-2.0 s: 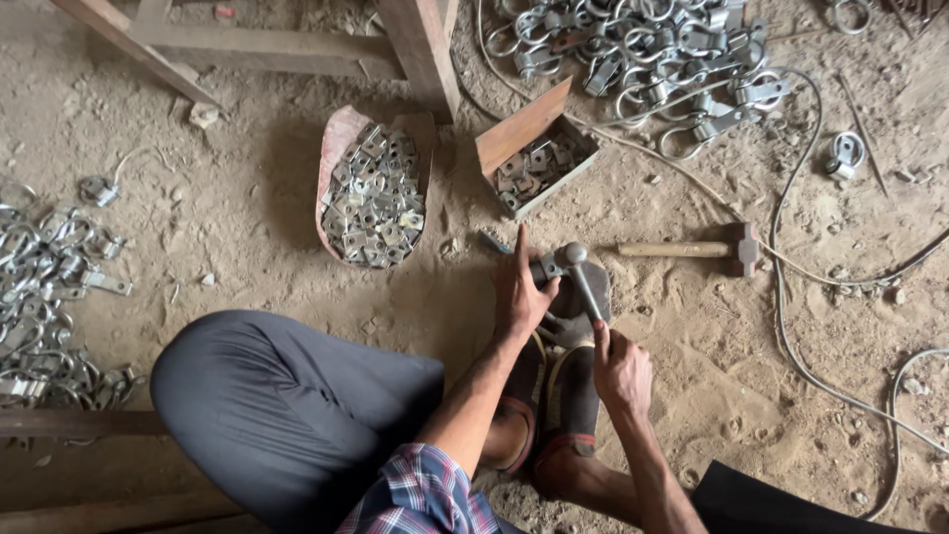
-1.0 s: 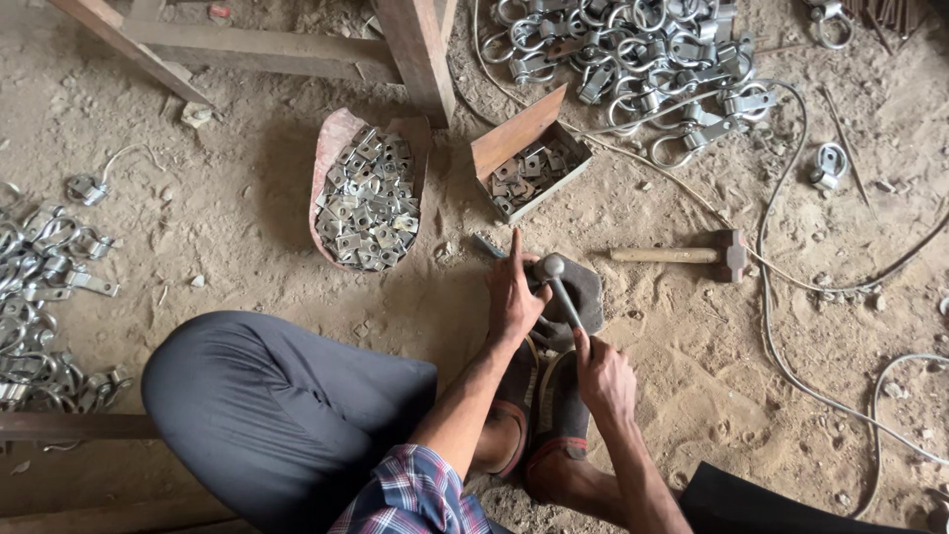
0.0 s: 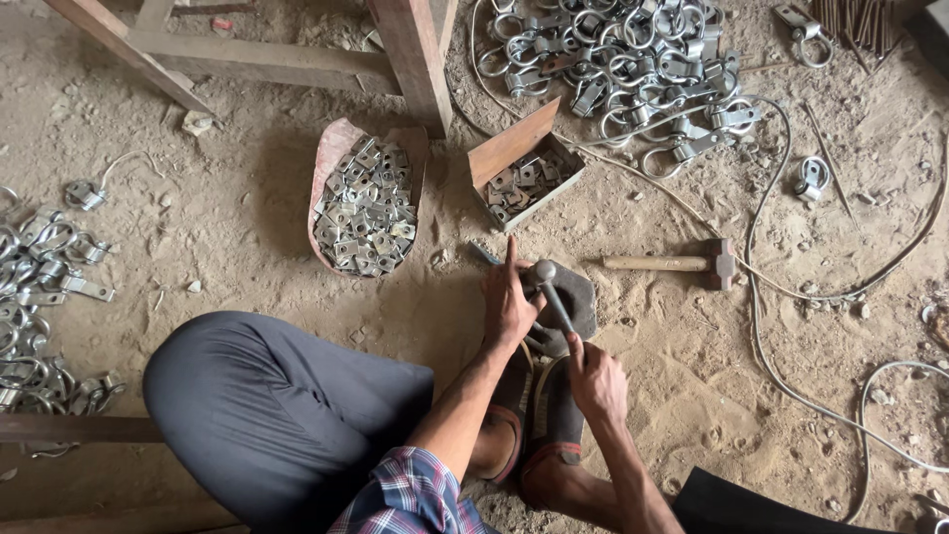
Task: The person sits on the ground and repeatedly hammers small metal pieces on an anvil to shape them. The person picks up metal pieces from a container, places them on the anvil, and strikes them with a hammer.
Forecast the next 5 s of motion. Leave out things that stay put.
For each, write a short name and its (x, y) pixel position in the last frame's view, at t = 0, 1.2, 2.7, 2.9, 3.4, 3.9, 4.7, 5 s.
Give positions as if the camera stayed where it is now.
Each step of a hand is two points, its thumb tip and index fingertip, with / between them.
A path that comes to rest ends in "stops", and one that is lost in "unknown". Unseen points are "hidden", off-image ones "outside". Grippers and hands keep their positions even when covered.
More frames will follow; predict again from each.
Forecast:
ball-peen hammer with metal handle: (560, 310) (556, 309) (578, 299) (578, 299) (582, 310) stops
left hand: (549, 293)/(509, 241) (546, 294)/(509, 239) (541, 291)/(502, 238) (540, 291)/(502, 238) (541, 292)/(508, 239) (526, 287)/(531, 266) (536, 290)/(523, 249) (535, 289)/(518, 246)
right hand: (574, 338)/(579, 369) (568, 335)/(578, 367) (589, 327)/(585, 359) (589, 326)/(582, 349) (593, 336)/(590, 369) stops

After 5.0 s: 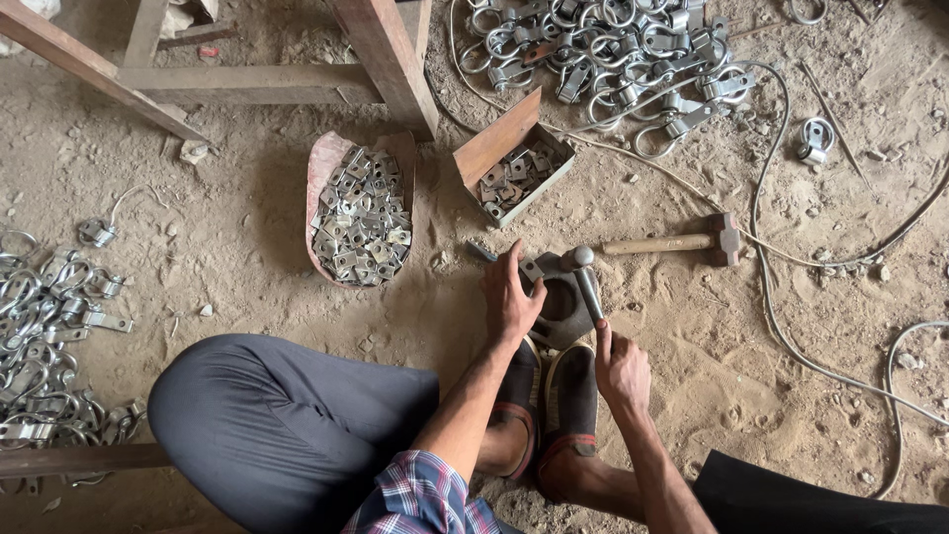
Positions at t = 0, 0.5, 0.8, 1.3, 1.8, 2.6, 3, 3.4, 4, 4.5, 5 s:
left hand: (538, 280)/(517, 240) (541, 281)/(519, 240) (543, 281)/(520, 242) (541, 281)/(520, 241) (544, 281)/(519, 244) (547, 283)/(527, 257) (548, 284)/(527, 257) (548, 285)/(527, 257) (543, 285)/(525, 258) (543, 285)/(522, 257) (541, 281)/(525, 249)

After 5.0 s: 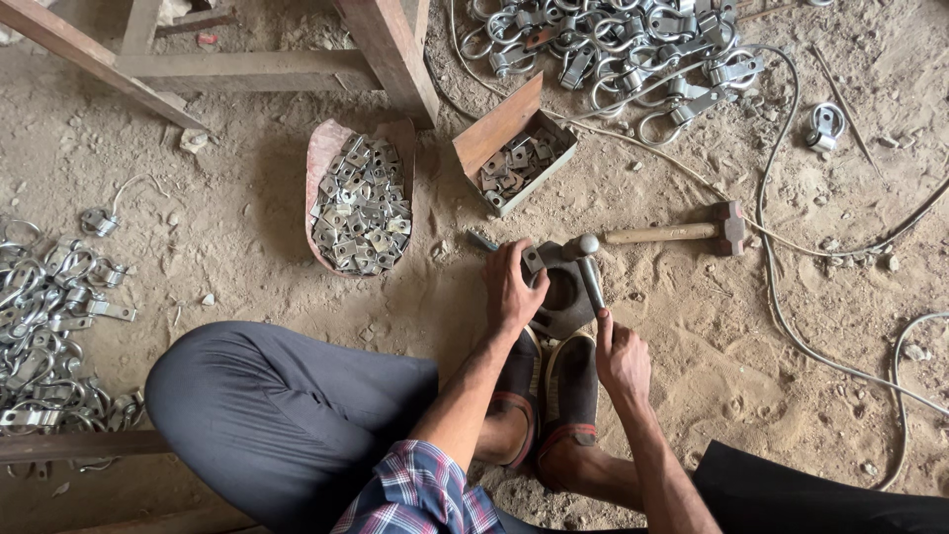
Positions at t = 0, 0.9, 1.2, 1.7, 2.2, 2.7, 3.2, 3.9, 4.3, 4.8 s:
ball-peen hammer with metal handle: (593, 285) (595, 285) (596, 286) (596, 286) (595, 284) (598, 286) (589, 283) (577, 282) (564, 286) (576, 283)
left hand: (544, 270)/(527, 238) (542, 262)/(529, 244) (542, 265)/(534, 261) (548, 267)/(538, 246) (546, 271)/(540, 263) (549, 273)/(528, 231) (548, 272)/(532, 245) stops
right hand: (605, 315)/(604, 352) (608, 316)/(606, 354) (608, 316)/(606, 354) (607, 316)/(606, 354) (608, 315)/(608, 354) (609, 312)/(608, 347) (604, 309)/(611, 347) (591, 308)/(599, 343) (580, 311)/(594, 345) (592, 310)/(599, 337)

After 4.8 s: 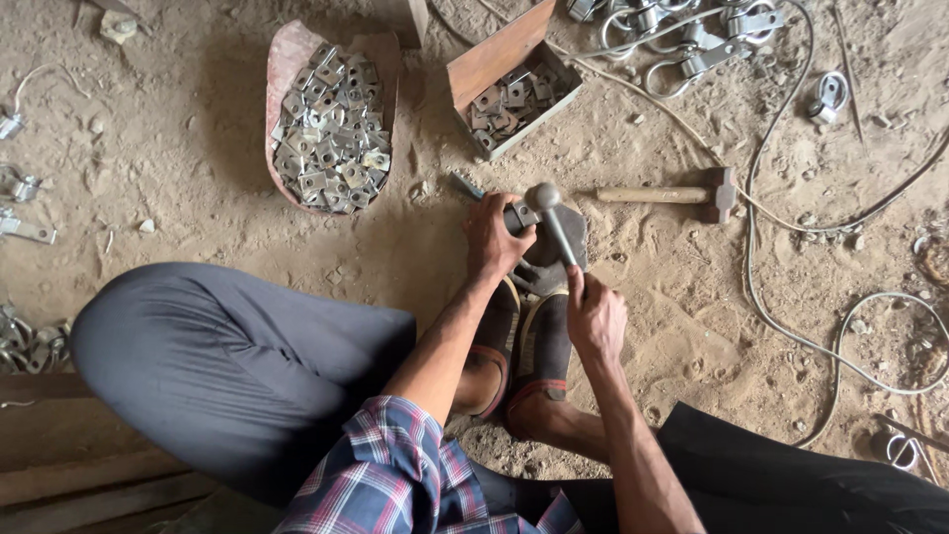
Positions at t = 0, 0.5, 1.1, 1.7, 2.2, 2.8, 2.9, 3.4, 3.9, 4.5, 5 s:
ball-peen hammer with metal handle: (560, 240) (573, 244) (572, 242) (574, 243) (583, 243) stops
small metal bracket with hole: (520, 215) (520, 216) (516, 217) (502, 185) hidden hidden hidden hidden hidden hidden hidden
small metal bracket with hole: hidden hidden hidden hidden hidden hidden hidden hidden hidden (391, 68) (472, 50)
left hand: (532, 230)/(516, 200) (534, 232)/(516, 194) (528, 219)/(515, 185) (522, 181)/(499, 150) (397, 127)/(365, 77) (329, 128)/(330, 114) (334, 122)/(337, 111) (326, 115)/(327, 113) (345, 130)/(349, 132) (412, 74)/(388, 52) (475, 81)/(475, 30)
right hand: (575, 270)/(576, 297) (586, 272)/(583, 308) (583, 273)/(583, 310) (584, 270)/(579, 300) (591, 275)/(586, 304) (595, 277)/(591, 310) (595, 277)/(591, 308) (594, 277)/(589, 309) (594, 279)/(588, 312) (593, 276)/(588, 310) (591, 272)/(584, 305)

